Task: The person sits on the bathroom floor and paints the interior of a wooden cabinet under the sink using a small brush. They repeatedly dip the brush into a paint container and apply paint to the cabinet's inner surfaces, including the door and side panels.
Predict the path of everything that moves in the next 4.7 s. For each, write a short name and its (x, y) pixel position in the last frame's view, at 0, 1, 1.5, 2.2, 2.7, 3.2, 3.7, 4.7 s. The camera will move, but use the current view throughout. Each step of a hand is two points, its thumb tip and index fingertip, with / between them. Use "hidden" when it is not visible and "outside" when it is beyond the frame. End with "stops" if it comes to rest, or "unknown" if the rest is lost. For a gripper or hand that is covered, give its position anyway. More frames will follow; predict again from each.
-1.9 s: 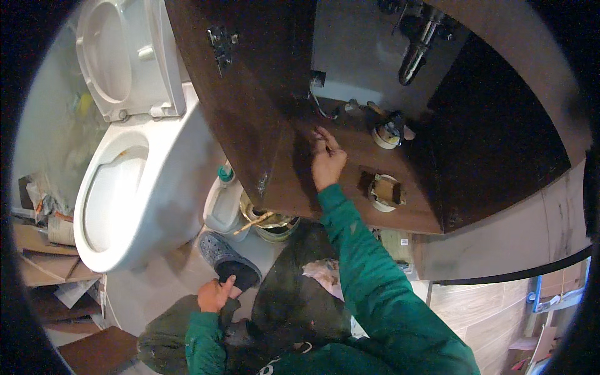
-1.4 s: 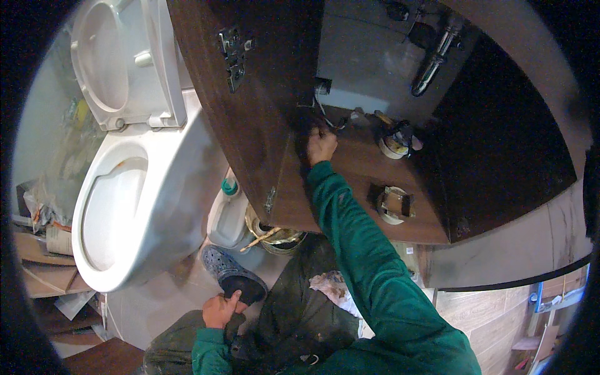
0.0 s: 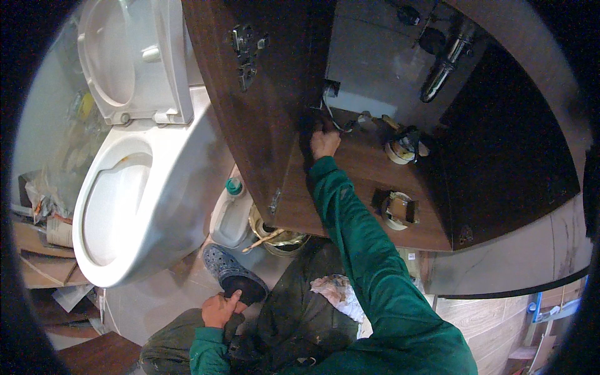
left hand: (238, 295)/(224, 303) (241, 298)/(227, 303) (236, 304)/(235, 291) (239, 296)/(229, 299) (239, 293)/(226, 301) (238, 298)/(225, 301) (239, 297)/(226, 300) (240, 294)/(234, 305)

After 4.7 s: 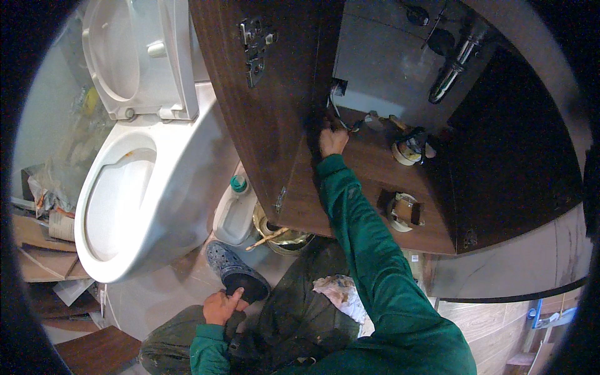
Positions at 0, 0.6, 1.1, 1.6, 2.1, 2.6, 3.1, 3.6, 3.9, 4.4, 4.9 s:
small thin paintbrush: (330, 122) (330, 119) (331, 119) (339, 117) (435, 175) (442, 215) (441, 208) (438, 212) (451, 217) (344, 163) (329, 135)
left hand: (242, 291)/(235, 302) (242, 291)/(238, 303) (243, 292)/(228, 301) (242, 292)/(228, 300) (239, 289)/(226, 298) (236, 285)/(221, 294) (224, 290)/(219, 280) (230, 288)/(223, 288) (237, 289)/(222, 297) (239, 287)/(224, 295) (242, 293)/(234, 305)
right hand: (325, 122)/(329, 118) (325, 114)/(328, 107) (324, 119)/(327, 115) (333, 114)/(335, 108) (443, 182)/(436, 170) (454, 219)/(448, 213) (448, 213)/(441, 208) (447, 219)/(439, 213) (467, 221)/(461, 217) (353, 167)/(352, 159) (326, 134)/(329, 125)

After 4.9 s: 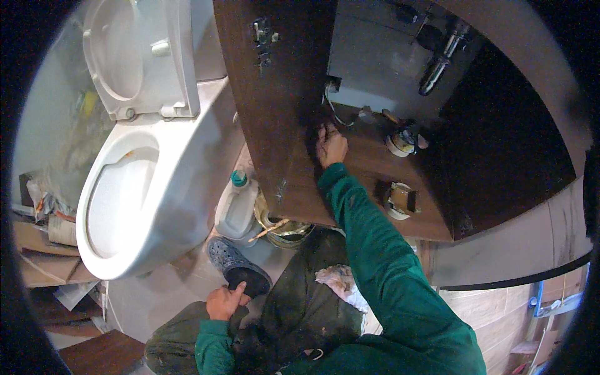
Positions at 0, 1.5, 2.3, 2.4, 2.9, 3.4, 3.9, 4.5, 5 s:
small thin paintbrush: (325, 130) (328, 124) (328, 121) (328, 121) (329, 121) (329, 123) (329, 121) (443, 192) (448, 208)
left hand: (244, 288)/(237, 301) (239, 295)/(244, 284) (241, 296)/(245, 285) (240, 296)/(245, 286) (237, 295)/(244, 285) (247, 289)/(232, 298) (245, 291)/(237, 290) (242, 282)/(226, 290) (237, 282)/(222, 291)
right hand: (322, 129)/(325, 120) (324, 125)/(328, 116) (319, 121)/(328, 121) (319, 121)/(328, 119) (319, 120)/(329, 119) (321, 123)/(327, 130) (321, 120)/(329, 125) (448, 194)/(444, 186) (454, 207)/(449, 205)

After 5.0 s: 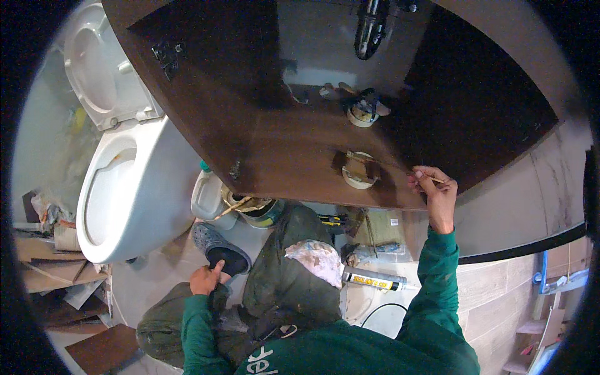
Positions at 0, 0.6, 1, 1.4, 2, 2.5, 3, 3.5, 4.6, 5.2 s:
small thin paintbrush: (412, 173) (406, 171) (397, 170) (399, 161) (406, 161) (412, 164) (411, 166) (410, 159) (289, 94) (287, 91)
left hand: (221, 264)/(210, 275) (221, 265)/(210, 276) (220, 267)/(208, 276) (220, 264)/(209, 277) (220, 263)/(209, 276) (220, 265)/(209, 277) (211, 273)/(214, 263) (220, 268)/(212, 273) (223, 273)/(214, 281) (219, 278)/(221, 267)
right hand: (418, 172)/(414, 170) (421, 173)/(416, 169) (408, 168)/(403, 169) (402, 158)/(399, 161) (417, 158)/(412, 160) (422, 159)/(418, 161) (424, 170)/(417, 165) (437, 169)/(426, 162) (285, 97)/(285, 90) (282, 92)/(280, 89)

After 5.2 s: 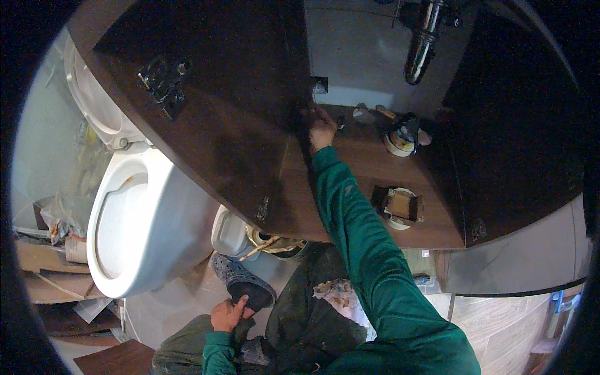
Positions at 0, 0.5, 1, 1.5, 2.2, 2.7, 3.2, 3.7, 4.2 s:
left hand: (240, 308)/(243, 296) (237, 307)/(242, 294) (245, 307)/(245, 300) (244, 304)/(234, 303) (247, 300)/(234, 309) (246, 299)/(234, 308) (240, 306)/(240, 294) (246, 301)/(234, 303) (247, 300)/(236, 307)
right hand: (311, 112)/(308, 109) (310, 111)/(310, 103) (310, 110)/(309, 103) (308, 112)/(308, 105) (312, 114)/(310, 105) (307, 118)/(310, 108) (314, 121)/(313, 116) (314, 124)/(317, 126) (312, 116)/(315, 109)

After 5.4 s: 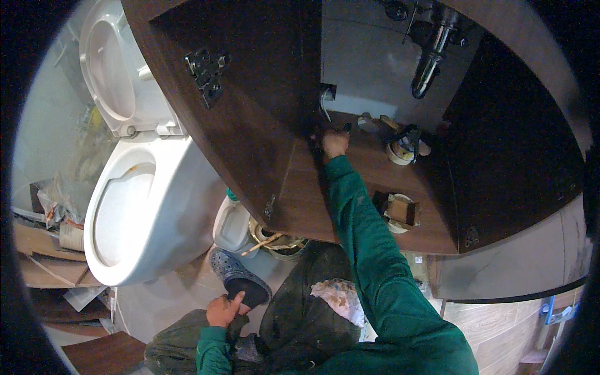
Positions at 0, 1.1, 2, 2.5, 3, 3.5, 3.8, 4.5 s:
small thin paintbrush: (330, 128) (329, 127) (331, 131) (331, 129) (331, 129) (344, 133) (416, 160) (435, 203)
left hand: (233, 303)/(235, 291) (241, 302)/(234, 295) (245, 299)/(230, 302) (244, 295)/(229, 303) (245, 295)/(229, 302) (244, 294)/(229, 301) (243, 294)/(229, 302) (235, 296)/(225, 295)
right hand: (320, 131)/(325, 134) (322, 128)/(325, 131) (324, 129)/(327, 133) (327, 130)/(329, 128) (326, 130)/(328, 129) (335, 135)/(330, 133) (429, 167)/(419, 159) (445, 202)/(440, 200)

